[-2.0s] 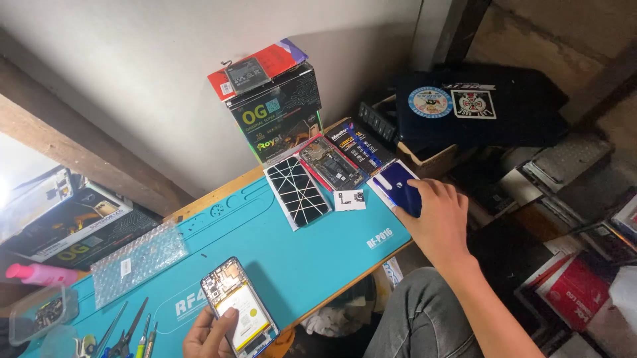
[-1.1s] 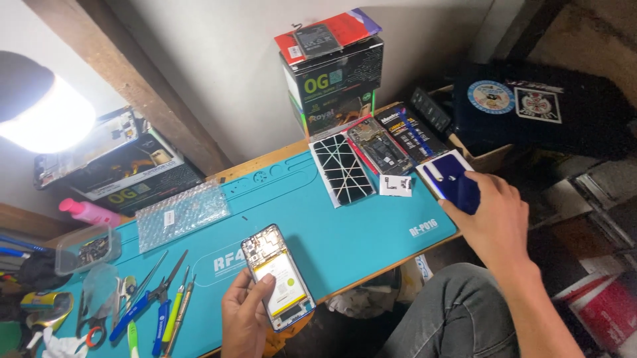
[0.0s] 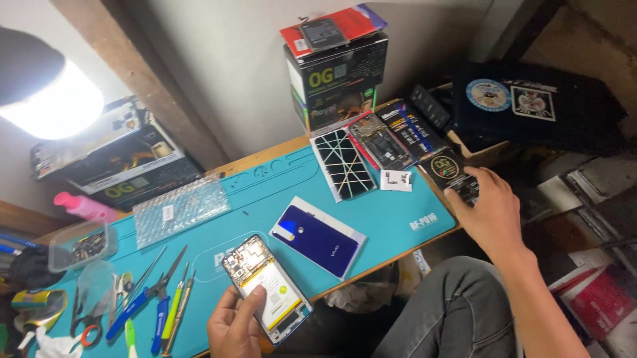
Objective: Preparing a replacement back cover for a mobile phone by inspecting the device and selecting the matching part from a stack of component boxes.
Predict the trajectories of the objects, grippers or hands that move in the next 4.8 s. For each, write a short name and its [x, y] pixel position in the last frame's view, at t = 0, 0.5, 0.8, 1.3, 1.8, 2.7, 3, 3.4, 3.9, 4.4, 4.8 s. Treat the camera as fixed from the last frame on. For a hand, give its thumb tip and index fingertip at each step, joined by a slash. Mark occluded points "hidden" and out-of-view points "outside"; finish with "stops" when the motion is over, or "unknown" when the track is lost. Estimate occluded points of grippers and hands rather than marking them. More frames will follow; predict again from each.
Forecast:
opened phone with exposed battery: [267, 288] [253, 284] [237, 290] [238, 289] [226, 301] [204, 318] [210, 318] [222, 307] [220, 307] [211, 303] [216, 301]
blue Vivo back cover: [317, 241] [313, 239] [293, 259] [352, 225] [328, 238] stops
white Royal packaging sleeve: [330, 223] [330, 223] [330, 223] [330, 223] [283, 261] [337, 262] [340, 255] [354, 248] [328, 250] [316, 284] [317, 282]
left hand: [259, 286]/[253, 279] [246, 280]/[239, 273] [228, 288]/[223, 281] [230, 290]/[228, 281] [215, 304]/[211, 291] [191, 327]/[188, 309] [195, 324]/[192, 309] [214, 313]/[210, 301] [210, 313]/[203, 304] [209, 313]/[198, 317] [216, 311]/[204, 306]
right hand: [448, 193]/[465, 169] [317, 268]/[320, 228] [304, 288]/[299, 252] [365, 242]/[358, 208] [271, 286]/[274, 226] [363, 226]/[332, 214] [348, 224]/[316, 229] [353, 205]/[322, 221] [308, 277]/[317, 225] [300, 319]/[288, 264] [297, 321]/[287, 261]

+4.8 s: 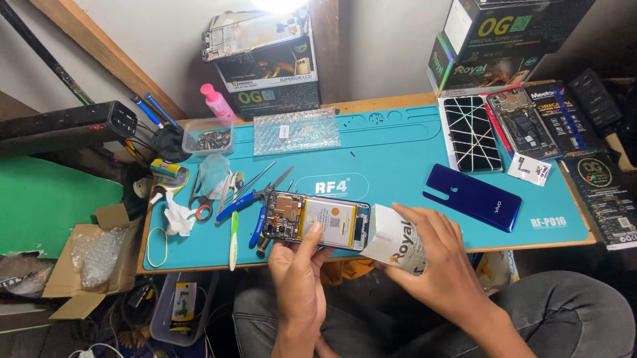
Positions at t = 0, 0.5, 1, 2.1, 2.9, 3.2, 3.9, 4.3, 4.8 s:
opened phone with exposed battery: [317, 221] [316, 219] [332, 232] [335, 217] stops
white Royal packaging sleeve: [403, 241] [409, 240] [414, 234] [409, 216] stops
left hand: [317, 228]/[302, 221] [313, 223]/[301, 215] [325, 231]/[327, 225] [331, 216]/[333, 207] [335, 215]/[334, 206] stops
right hand: [383, 266]/[393, 208] [397, 266]/[399, 208] [400, 259]/[407, 200] [458, 217]/[459, 191] [446, 199]/[452, 183] [337, 90]/[330, 93] [307, 59]/[300, 67] [301, 51]/[293, 57] [305, 40]/[297, 49]

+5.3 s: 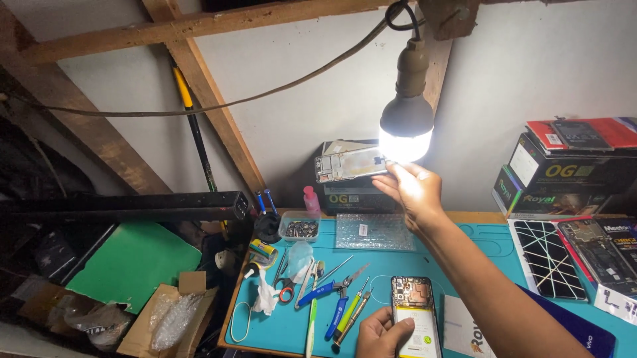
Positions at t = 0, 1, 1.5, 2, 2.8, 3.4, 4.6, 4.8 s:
silver phone mid-frame: [352, 164] [345, 185] [349, 204] [450, 253] [506, 306] [492, 303] [492, 311] [495, 309]
right hand: [388, 163]/[387, 162] [382, 187]/[377, 184] [378, 187]/[376, 175] [451, 305]/[454, 259] [536, 328]/[521, 297] [522, 326]/[506, 297] [524, 335]/[509, 304] [526, 331]/[510, 302]

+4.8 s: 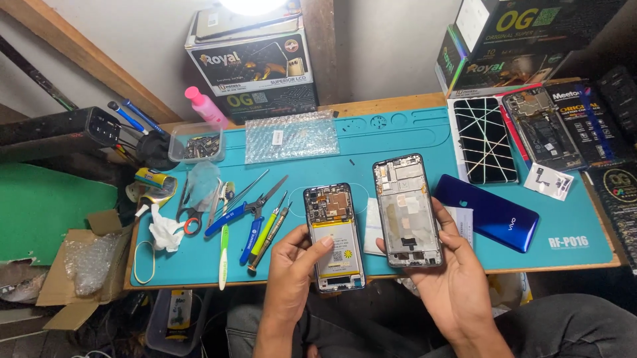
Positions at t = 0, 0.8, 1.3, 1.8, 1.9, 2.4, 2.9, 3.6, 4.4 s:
silver phone mid-frame: [407, 211] [406, 214] [406, 214] [406, 214] [406, 215] [409, 220] [405, 222] [255, 44] [235, 19]
right hand: [439, 228]/[428, 198] [438, 231]/[426, 200] [438, 231]/[426, 201] [447, 225]/[427, 202] [452, 225]/[428, 203] [451, 241]/[431, 210] [451, 236]/[425, 211] [295, 60]/[295, 57] [369, 207]/[368, 183]

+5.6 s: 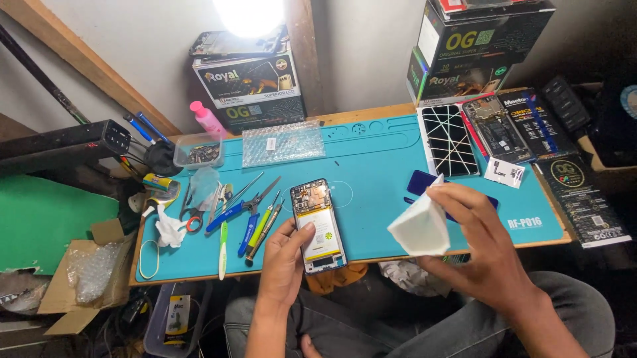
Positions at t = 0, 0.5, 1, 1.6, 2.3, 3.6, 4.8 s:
opened phone with exposed battery: [317, 226] [309, 219] [317, 223] [343, 231] [347, 228] [393, 210] hidden
white Royal packaging sleeve: [422, 225] [411, 243] [389, 253] [387, 256] [387, 254] [418, 237] [587, 180]
left hand: [312, 227]/[313, 217] [304, 221]/[298, 211] [314, 228]/[304, 220] [324, 232]/[334, 252] [345, 244]/[314, 215] [374, 228]/[369, 213] [361, 205]/[357, 204]
right hand: [417, 253]/[434, 194] [405, 267]/[404, 207] [377, 276]/[385, 214] [375, 276]/[383, 216] [379, 275]/[387, 217] [407, 262]/[425, 204] [563, 196]/[604, 167]

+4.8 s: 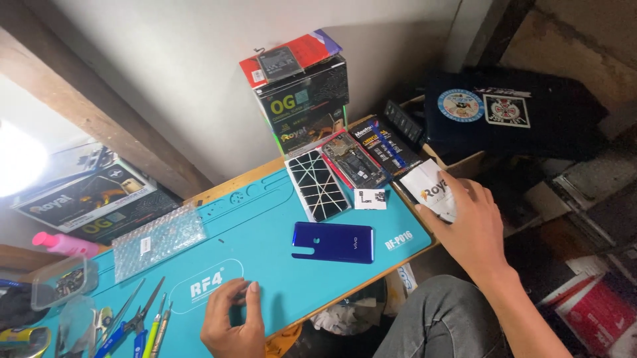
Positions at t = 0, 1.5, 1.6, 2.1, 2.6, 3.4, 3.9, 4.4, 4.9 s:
blue Vivo back cover: [333, 243] [333, 243] [333, 243] [334, 242] [312, 265] [294, 301] [352, 260] [445, 282] [511, 292]
white Royal packaging sleeve: [434, 191] [435, 186] [429, 188] [429, 191] [441, 202] stops
left hand: [252, 284]/[249, 284] [296, 267]/[285, 255] [306, 262]/[285, 247] [332, 248]/[292, 235] [283, 263]/[277, 251] [276, 292]/[280, 303] [355, 286]/[361, 264] [424, 291]/[427, 287] [480, 300]/[485, 300]
right hand: [422, 210]/[442, 176] [423, 203]/[446, 173] [417, 205]/[438, 176] [419, 205]/[438, 178] [329, 300]/[334, 232] [331, 292]/[292, 304] [353, 300]/[365, 251] [501, 305]/[491, 289] outside

